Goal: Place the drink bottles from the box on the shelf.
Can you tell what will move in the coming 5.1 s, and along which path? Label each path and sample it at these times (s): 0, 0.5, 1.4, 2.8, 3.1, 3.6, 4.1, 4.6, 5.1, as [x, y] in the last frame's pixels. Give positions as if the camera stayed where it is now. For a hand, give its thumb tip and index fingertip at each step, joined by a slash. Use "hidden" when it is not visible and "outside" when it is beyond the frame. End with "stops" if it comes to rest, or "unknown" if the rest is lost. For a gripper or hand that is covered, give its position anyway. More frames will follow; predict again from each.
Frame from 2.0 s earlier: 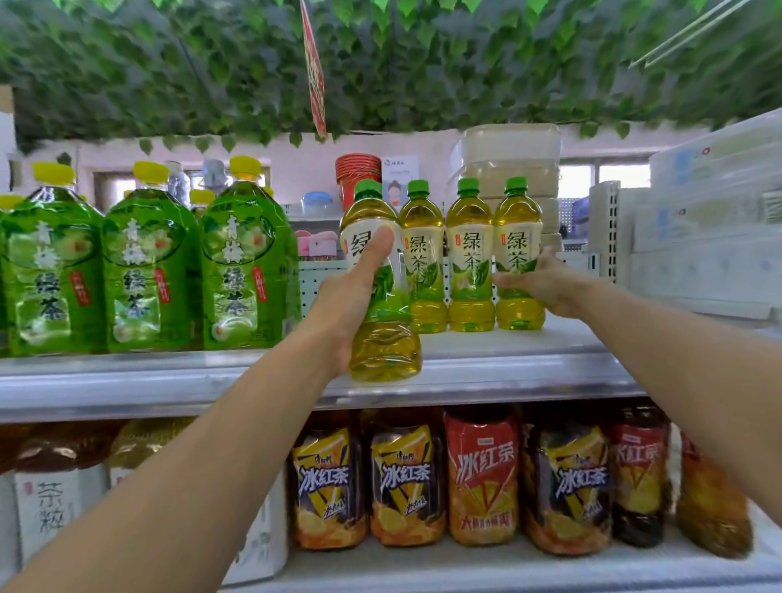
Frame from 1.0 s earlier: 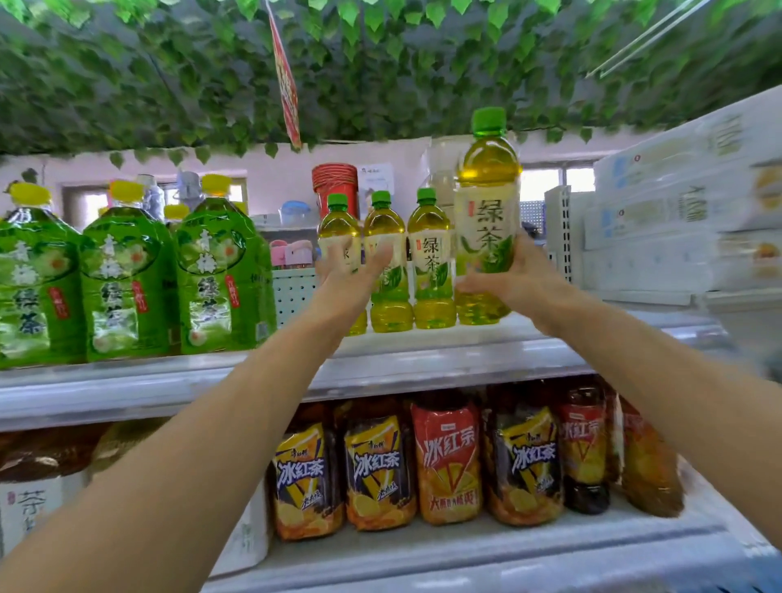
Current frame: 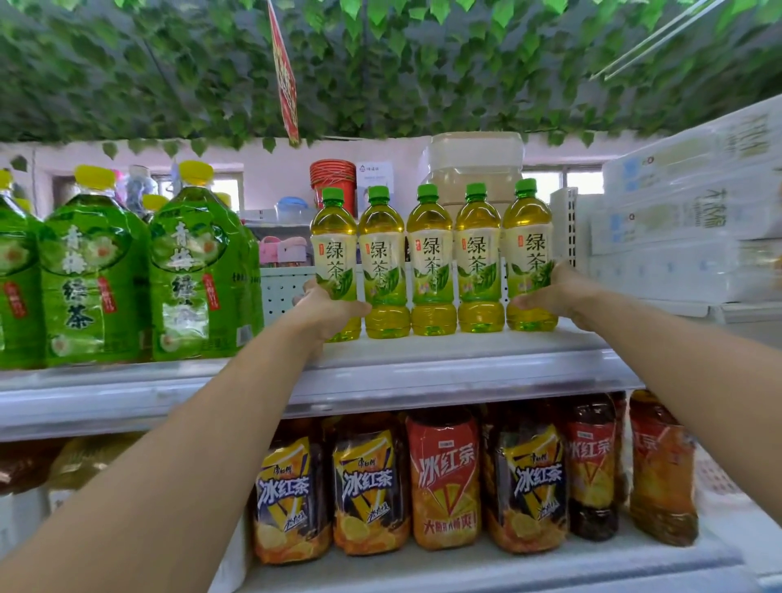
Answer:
small green tea bottle: [335, 263] [336, 260] outside hidden hidden hidden hidden hidden hidden
right hand: [505, 307]/[526, 278] [505, 306]/[513, 283] outside unknown

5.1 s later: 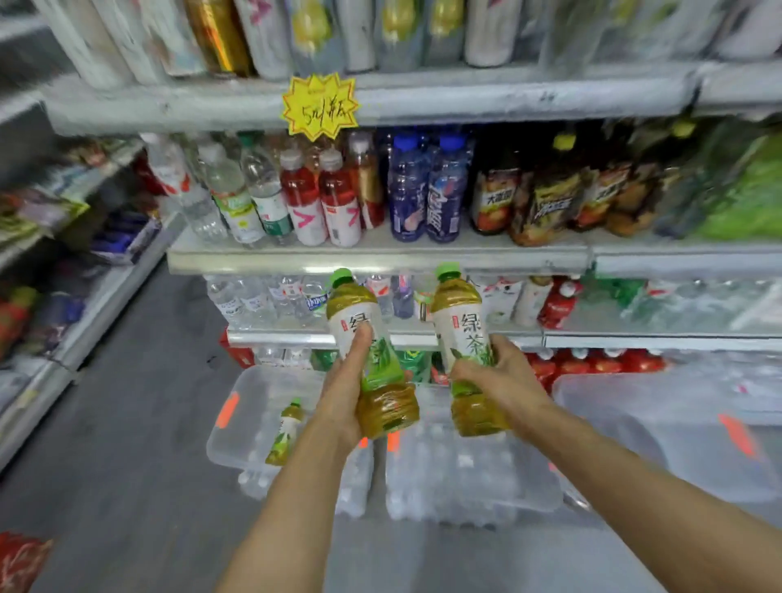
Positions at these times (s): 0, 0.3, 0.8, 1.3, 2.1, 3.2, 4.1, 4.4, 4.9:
small green tea bottle: [370, 355] [416, 330] [716, 245] outside outside outside hidden outside outside
small green tea bottle: [466, 350] [572, 325] outside outside hidden outside outside outside outside
left hand: [375, 327]/[392, 348] [432, 294]/[427, 310] outside/[690, 222] outside outside outside outside outside outside
right hand: [447, 370]/[462, 347] [541, 344]/[568, 315] outside outside outside outside outside outside outside

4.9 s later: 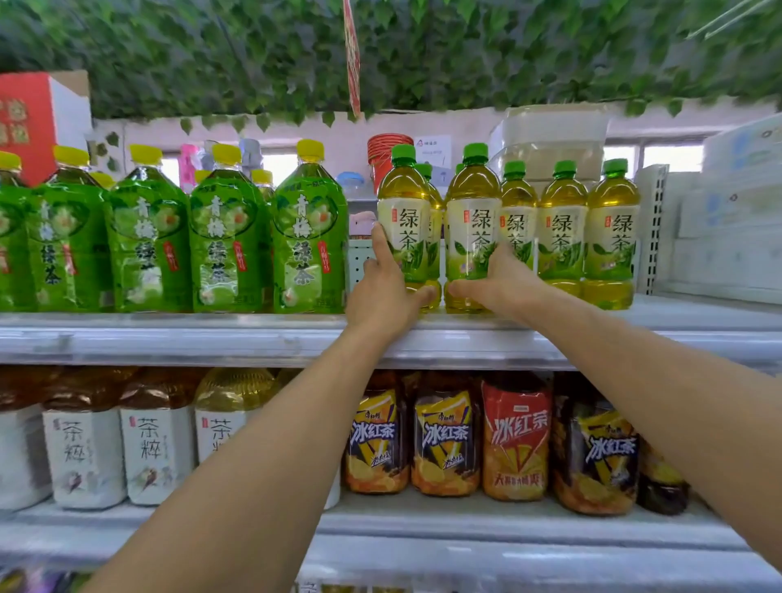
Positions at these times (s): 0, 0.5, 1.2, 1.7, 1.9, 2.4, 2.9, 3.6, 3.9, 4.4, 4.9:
left hand: [435, 287]/[374, 219] [306, 370]/[273, 287] unknown
right hand: [447, 287]/[497, 243] [368, 361]/[390, 290] outside outside outside outside outside outside outside outside outside

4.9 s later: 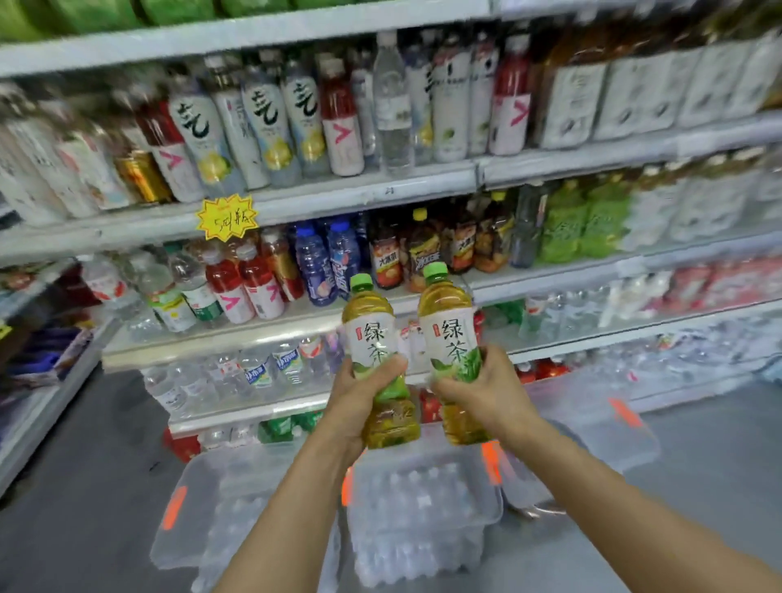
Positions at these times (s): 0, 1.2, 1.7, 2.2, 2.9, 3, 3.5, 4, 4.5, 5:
small green tea bottle: [378, 361] outside outside outside outside outside outside outside outside outside
small green tea bottle: [452, 353] outside outside outside outside outside outside stops
left hand: [406, 364]/[390, 354] outside outside outside outside outside outside outside outside outside
right hand: [432, 388]/[458, 356] outside outside outside outside outside outside outside outside outside

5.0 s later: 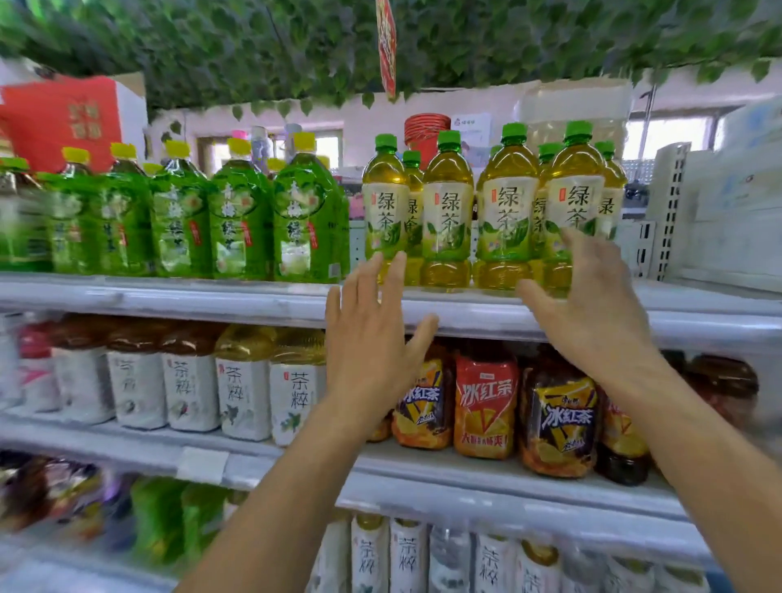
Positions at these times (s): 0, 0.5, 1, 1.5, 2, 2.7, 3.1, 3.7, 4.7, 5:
left hand: [432, 308]/[396, 250] outside outside outside outside outside outside outside outside outside/[8, 445]
right hand: [517, 281]/[563, 229] outside/[11, 492] outside outside outside outside outside outside outside outside

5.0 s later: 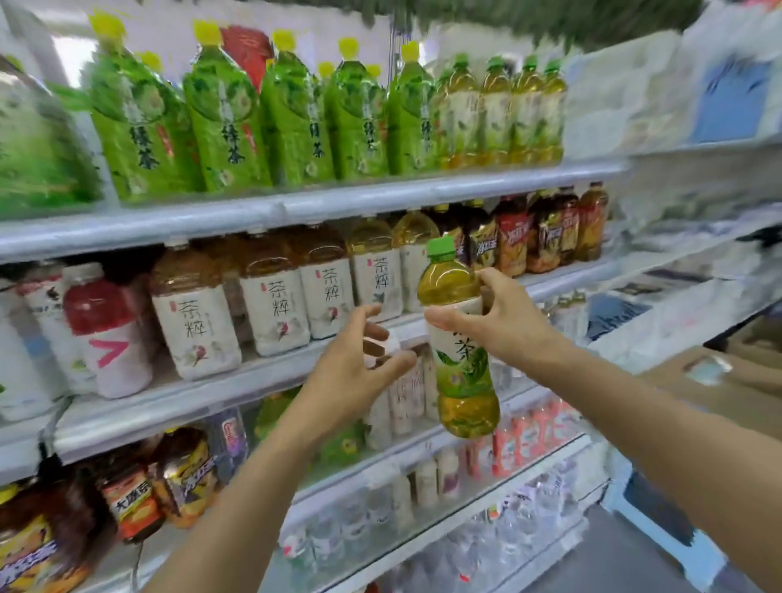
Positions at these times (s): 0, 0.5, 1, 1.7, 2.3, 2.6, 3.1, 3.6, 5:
small green tea bottle: [461, 112] [461, 112] [461, 112] [460, 111] [453, 114] [460, 112] [464, 115] [460, 116] [478, 110]
small green tea bottle: [457, 337] [540, 178] [600, 99] [579, 106] stops
left hand: [413, 348]/[385, 298] [492, 176]/[462, 142] [503, 129]/[467, 99] [482, 127]/[439, 102] [468, 139]/[438, 117] [474, 140]/[448, 121] [479, 140]/[453, 122] [475, 139]/[448, 122] [502, 146]/[469, 87]
right hand: [425, 309]/[445, 288] [527, 147]/[537, 143] [592, 76]/[601, 73] [574, 84]/[580, 82] [575, 104]/[590, 95] [543, 86]/[552, 34] [499, 129]/[483, 73] [493, 131]/[480, 72] [523, 143]/[512, 80]

